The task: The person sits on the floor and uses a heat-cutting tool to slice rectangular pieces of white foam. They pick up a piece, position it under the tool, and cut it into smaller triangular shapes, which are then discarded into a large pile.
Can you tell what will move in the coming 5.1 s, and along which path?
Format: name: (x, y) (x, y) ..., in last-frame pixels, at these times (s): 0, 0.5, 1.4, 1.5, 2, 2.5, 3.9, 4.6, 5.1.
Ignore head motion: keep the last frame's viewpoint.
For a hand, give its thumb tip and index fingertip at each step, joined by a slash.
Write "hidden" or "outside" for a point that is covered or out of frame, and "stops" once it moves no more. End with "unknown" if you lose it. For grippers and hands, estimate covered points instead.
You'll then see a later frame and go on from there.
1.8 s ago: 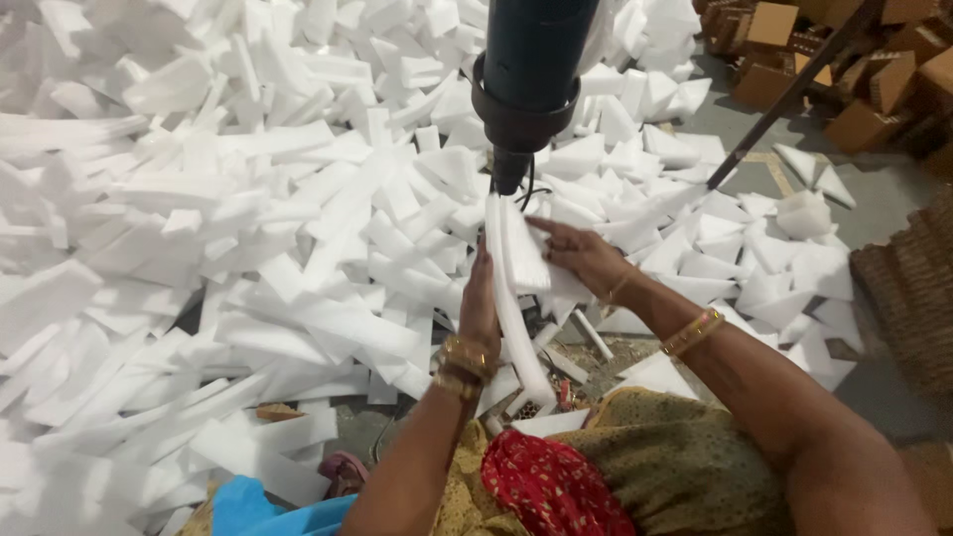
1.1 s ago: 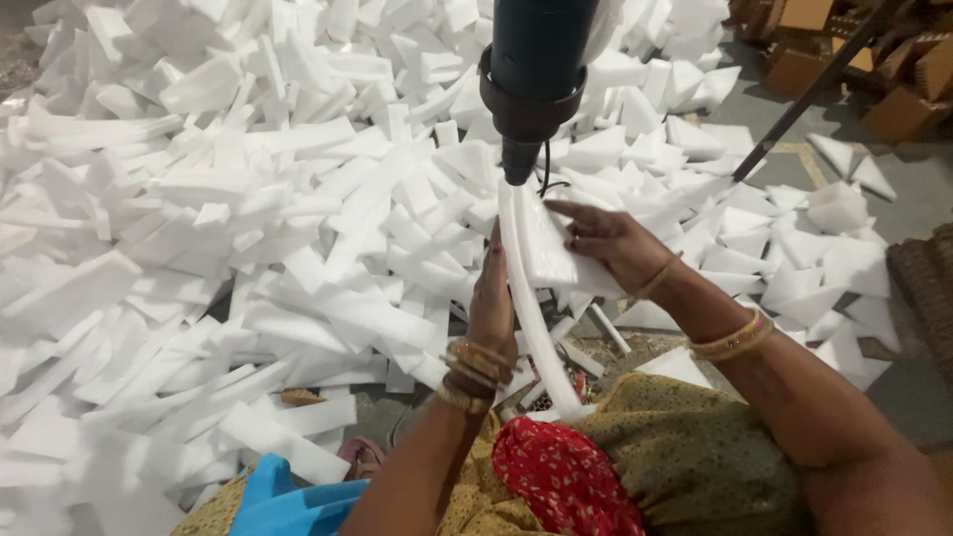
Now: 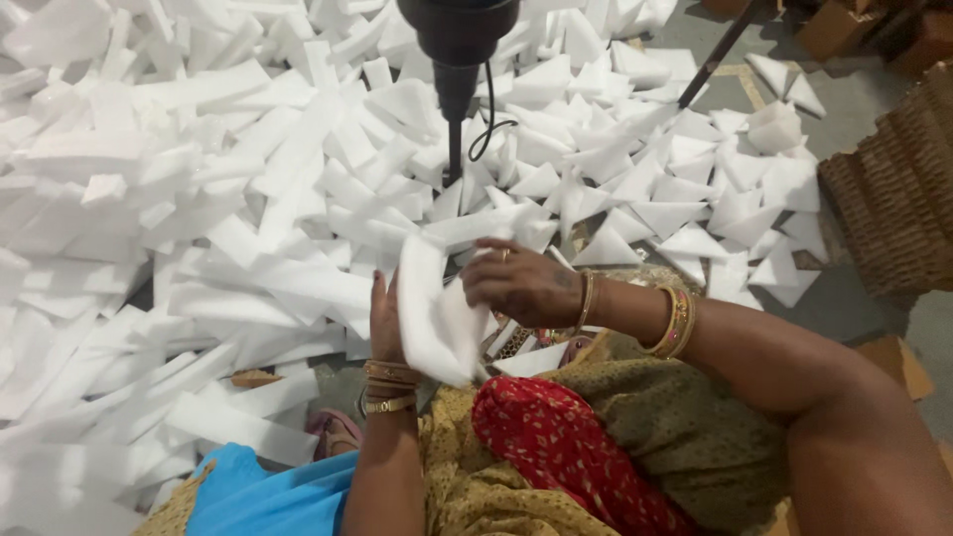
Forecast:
long white foam strip: (424, 313) (416, 324) (419, 318) (419, 316) (477, 338) (481, 338) (483, 226) (484, 336) (476, 323)
white foam triangle: (462, 320) (458, 323) (459, 322) (457, 323) (517, 347) (520, 347) (535, 243) (532, 344) (514, 335)
white foam triangle: hidden hidden (540, 241) (532, 225) (515, 274) (511, 279) (507, 160) (510, 270) (508, 265)
left hand: (383, 272)/(420, 253) (392, 283)/(382, 267) (398, 274)/(394, 256) (396, 273)/(392, 255) (460, 279)/(439, 239) (458, 279)/(436, 239) (449, 138)/(449, 103) (446, 269)/(434, 226) (458, 272)/(440, 230)
right hand: (473, 300)/(468, 299) (577, 220)/(567, 209) (533, 236)/(520, 225) (531, 208)/(522, 191) (508, 253)/(490, 219) (505, 256)/(488, 223) (500, 118)/(486, 93) (498, 242)/(474, 208) (500, 235)/(487, 197)

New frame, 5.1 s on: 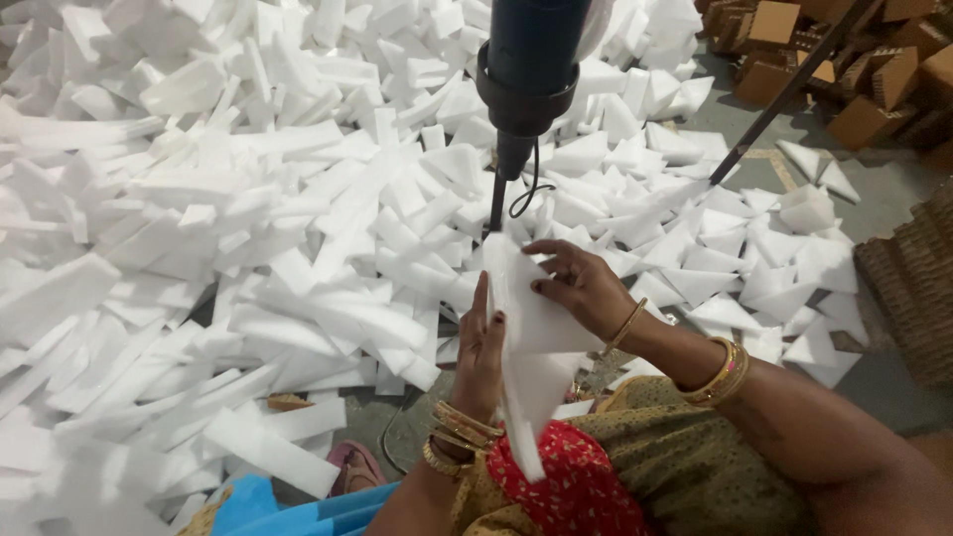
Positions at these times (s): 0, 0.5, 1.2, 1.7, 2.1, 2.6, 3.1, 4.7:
long white foam strip: (509, 365) (478, 334) (442, 345) (453, 337) (451, 337) (448, 337) outside hidden
white foam triangle: (545, 380) (511, 359) (481, 363) (488, 361) (488, 364) (484, 356) outside hidden
white foam triangle: (543, 313) (514, 294) (477, 297) (484, 292) (483, 292) (476, 287) outside hidden
left hand: (498, 315)/(483, 276) (487, 323)/(466, 281) (458, 345)/(425, 288) (469, 345)/(432, 289) (470, 344)/(433, 291) (462, 339)/(429, 291) outside (87, 318)/(89, 331)
right hand: (539, 285)/(529, 249) (533, 288)/(529, 251) (516, 297)/(502, 271) (506, 335)/(497, 260) (507, 343)/(490, 260) (503, 335)/(485, 260) (529, 310)/(511, 282) (527, 343)/(510, 327)

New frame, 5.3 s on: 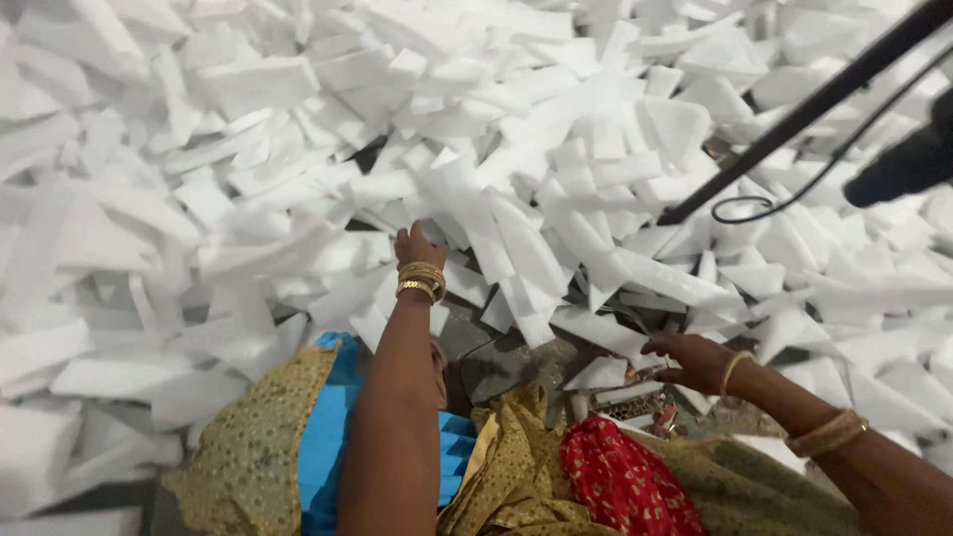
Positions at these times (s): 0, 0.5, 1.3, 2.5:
left hand: (435, 244)/(413, 219) (355, 276)/(326, 260) (418, 211)/(384, 178) (571, 371)/(580, 318)
right hand: (657, 380)/(647, 354) (659, 379)/(647, 354) (674, 400)/(653, 365) outside

